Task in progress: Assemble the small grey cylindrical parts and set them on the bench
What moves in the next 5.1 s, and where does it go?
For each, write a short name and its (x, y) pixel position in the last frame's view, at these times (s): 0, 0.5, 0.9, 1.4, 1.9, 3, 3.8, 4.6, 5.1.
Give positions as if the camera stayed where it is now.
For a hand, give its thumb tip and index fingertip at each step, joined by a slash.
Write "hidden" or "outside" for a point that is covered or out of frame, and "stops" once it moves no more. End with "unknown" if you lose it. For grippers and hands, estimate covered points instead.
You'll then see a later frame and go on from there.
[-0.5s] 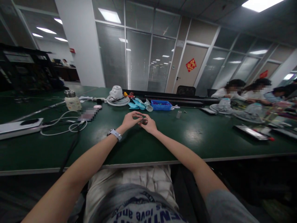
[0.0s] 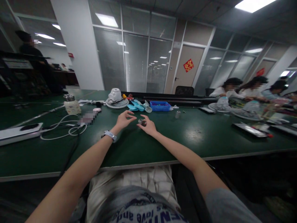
small grey metal cylinder: (142, 122) (177, 113) (181, 116) (185, 120) hidden hidden (147, 121) (141, 123) (159, 114)
tiny dark metal insert: hidden hidden (134, 125) (133, 125) (182, 111) hidden hidden hidden hidden
left hand: (136, 118)/(134, 114) (135, 120)/(132, 118) (130, 117)/(129, 117) (127, 117)/(127, 117) (128, 117)/(128, 118) (129, 118)/(129, 118) (133, 117)/(131, 117) (139, 116)/(136, 113) (136, 125)/(134, 121)
right hand: (137, 125)/(140, 115) (174, 115)/(178, 110) (181, 117)/(188, 111) (132, 127)/(130, 125) (182, 112)/(181, 110) (186, 115)/(186, 114) (147, 121)/(149, 114) (138, 126)/(141, 114) (157, 116)/(162, 107)

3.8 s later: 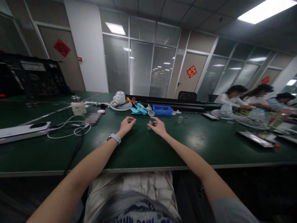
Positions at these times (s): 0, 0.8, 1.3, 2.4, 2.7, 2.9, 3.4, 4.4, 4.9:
small grey metal cylinder: (150, 125) (144, 127) (162, 118) (188, 126) (188, 126) hidden hidden (150, 122) (143, 127)
tiny dark metal insert: hidden hidden hidden (131, 129) (153, 118) (182, 114) (187, 119) hidden hidden
left hand: (136, 120)/(134, 120) (142, 119)/(140, 116) (138, 129)/(136, 124) (127, 119)/(128, 119) (127, 120)/(129, 119) (128, 120)/(130, 119) (129, 121)/(130, 120) (135, 120)/(135, 120) (144, 123)/(143, 123)
right hand: (149, 124)/(152, 118) (140, 129)/(144, 118) (160, 120)/(165, 112) (135, 131)/(132, 130) (157, 121)/(153, 119) (183, 118)/(181, 115) (189, 120)/(186, 118) (146, 125)/(149, 121) (138, 130)/(140, 125)

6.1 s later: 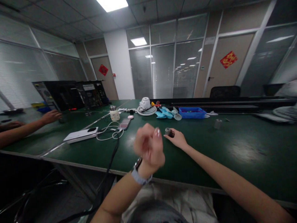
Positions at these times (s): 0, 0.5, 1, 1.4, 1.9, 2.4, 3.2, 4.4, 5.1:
small grey metal cylinder: (168, 132) (168, 132) (169, 132) (169, 132) (170, 132) (226, 130) (228, 132) hidden hidden
pale pink earbud: hidden hidden (161, 152) (147, 139) (138, 131) (133, 127) stops
right hand: (165, 136)/(166, 131) (165, 136)/(166, 131) (165, 136)/(167, 131) (165, 136)/(167, 131) (166, 135)/(167, 130) (221, 131)/(227, 130) (161, 134)/(159, 128) (219, 119)/(217, 114) (233, 126)/(231, 124)

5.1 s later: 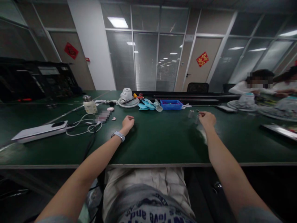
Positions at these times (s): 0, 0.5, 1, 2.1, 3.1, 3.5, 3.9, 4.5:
small grey metal cylinder: hidden (199, 118) (157, 118) (152, 121) (199, 118) (199, 119) (199, 119) hidden
tiny dark metal insert: (142, 123) (142, 123) (142, 123) (142, 123) (142, 123) (142, 123) (145, 125) (198, 111)
left hand: (132, 120)/(133, 118) (133, 121)/(134, 119) (140, 117)/(140, 117) (145, 124)/(143, 120) (140, 119)/(139, 118) stops
right hand: (201, 115)/(200, 113) (194, 119)/(200, 117) (152, 122)/(154, 117) (148, 124)/(149, 121) (195, 120)/(204, 117) (150, 123)/(146, 118) (147, 126)/(143, 125) (201, 112)/(200, 109)

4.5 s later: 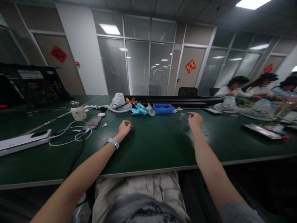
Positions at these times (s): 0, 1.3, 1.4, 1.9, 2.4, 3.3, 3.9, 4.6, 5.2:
small grey metal cylinder: hidden (190, 120) (185, 118) (144, 125) (143, 126) (145, 125) (183, 120) (184, 122) hidden
tiny dark metal insert: (188, 115) hidden hidden hidden hidden hidden (136, 130) (136, 130) (180, 112)
left hand: (130, 124)/(130, 123) (132, 126)/(131, 123) (132, 126)/(131, 123) (133, 124)/(132, 123) (142, 123)/(142, 122) (138, 129)/(138, 129) (130, 123)/(130, 123) stops
right hand: (191, 115)/(190, 113) (186, 123)/(190, 122) (182, 120)/(186, 118) (139, 129)/(142, 124) (140, 130)/(142, 125) (143, 127)/(144, 124) (181, 122)/(187, 120) (140, 131)/(134, 131) (182, 114)/(179, 111)

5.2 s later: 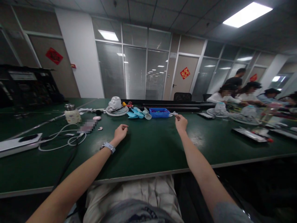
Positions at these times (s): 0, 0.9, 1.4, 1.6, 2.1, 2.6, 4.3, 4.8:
right hand: (177, 118)/(174, 115) (180, 120)/(177, 118) (180, 121)/(178, 118) (180, 121)/(177, 118) (177, 120)/(177, 117) (179, 119)/(180, 117) (179, 119)/(183, 120) (171, 124)/(173, 122)

